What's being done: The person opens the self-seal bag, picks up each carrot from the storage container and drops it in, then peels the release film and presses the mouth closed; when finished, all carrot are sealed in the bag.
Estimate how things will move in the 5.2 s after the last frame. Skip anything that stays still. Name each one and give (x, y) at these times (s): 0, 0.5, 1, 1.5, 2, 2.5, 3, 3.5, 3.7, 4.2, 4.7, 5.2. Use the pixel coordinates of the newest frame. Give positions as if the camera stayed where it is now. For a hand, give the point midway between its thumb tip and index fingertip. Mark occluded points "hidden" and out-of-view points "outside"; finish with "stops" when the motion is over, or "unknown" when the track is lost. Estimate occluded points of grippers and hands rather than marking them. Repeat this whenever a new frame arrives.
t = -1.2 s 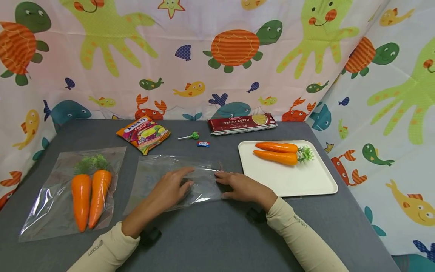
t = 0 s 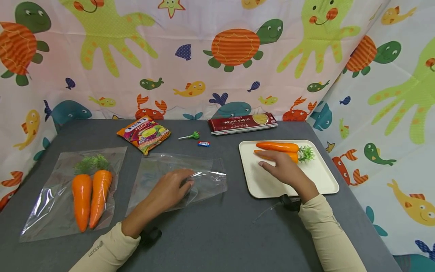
orange carrot with green top: (280, 157) (280, 157) (278, 157) (279, 160) (276, 160) (272, 162) (264, 163) (254, 167) (250, 170) (241, 176) (228, 179) (216, 181)
right hand: (258, 158) (280, 152) (289, 151) (289, 157) (286, 161) (281, 164) (273, 165) (265, 169) (261, 171) (252, 175) (239, 178) (228, 179)

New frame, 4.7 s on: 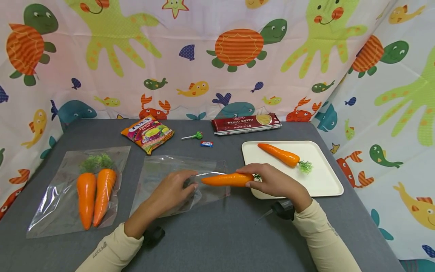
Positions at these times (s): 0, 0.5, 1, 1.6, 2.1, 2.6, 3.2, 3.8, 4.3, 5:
orange carrot with green top: (230, 180) (219, 182) (211, 187) (207, 192) (201, 190) (195, 192) stops
right hand: (242, 179) (230, 179) (222, 183) (221, 186) (216, 186) (209, 187) (216, 185) (235, 174) (254, 168) (281, 158)

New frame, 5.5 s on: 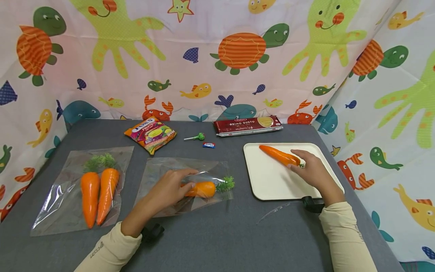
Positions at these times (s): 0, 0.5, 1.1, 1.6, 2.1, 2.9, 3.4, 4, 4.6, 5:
orange carrot with green top: (281, 156) (282, 156) (279, 158) (274, 159) (267, 163) (250, 176) (237, 176) (224, 173) (215, 173) (209, 171)
right hand: (290, 158) (291, 160) (288, 163) (285, 163) (279, 167) (264, 176) (250, 177) (236, 174) (228, 172) (222, 170)

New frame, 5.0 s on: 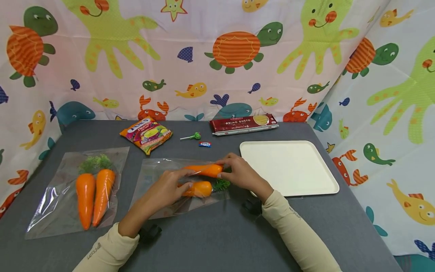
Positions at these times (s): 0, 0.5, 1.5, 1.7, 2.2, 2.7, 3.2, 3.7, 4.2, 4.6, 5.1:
clear self-seal plastic bag: (179, 187) (178, 188) (179, 188) (178, 188) (178, 188) (178, 188) (179, 189) (179, 190) (184, 186) (189, 183) (194, 175)
orange carrot with green top: (205, 170) (203, 172) (198, 176) stops
left hand: (197, 178) (197, 178) (198, 178) (198, 178) (199, 178) (203, 173) (212, 155) (215, 161) (207, 147) (202, 139) (195, 135)
right hand: (218, 169) (218, 170) (233, 177) (234, 195) (221, 199) (223, 197) unknown

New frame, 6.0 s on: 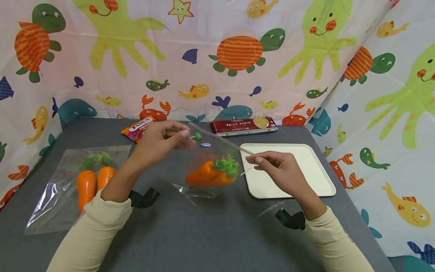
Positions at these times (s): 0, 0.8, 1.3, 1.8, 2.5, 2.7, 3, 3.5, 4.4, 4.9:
clear self-seal plastic bag: (207, 165) (205, 165) (204, 168) (207, 173) (209, 177) stops
orange carrot with green top: (214, 179) (210, 186) (209, 191) (211, 193) (212, 196) stops
orange carrot with green top: (203, 173) (197, 180) (200, 186) (202, 188) (203, 190) stops
left hand: (192, 135) (186, 134) (197, 146) (207, 149) (212, 152) (213, 153) (214, 154) (215, 153) stops
right hand: (253, 159) (257, 152) (259, 146) (234, 151) (224, 149) (223, 146) (222, 150) (222, 149) (224, 148) (227, 146)

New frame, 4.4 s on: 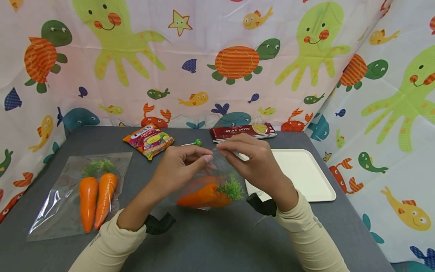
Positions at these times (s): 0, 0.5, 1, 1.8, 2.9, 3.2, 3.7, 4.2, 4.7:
right hand: (221, 152) (223, 150) (228, 147) (227, 152) (232, 151) (232, 150) (240, 139) (245, 139) (244, 144)

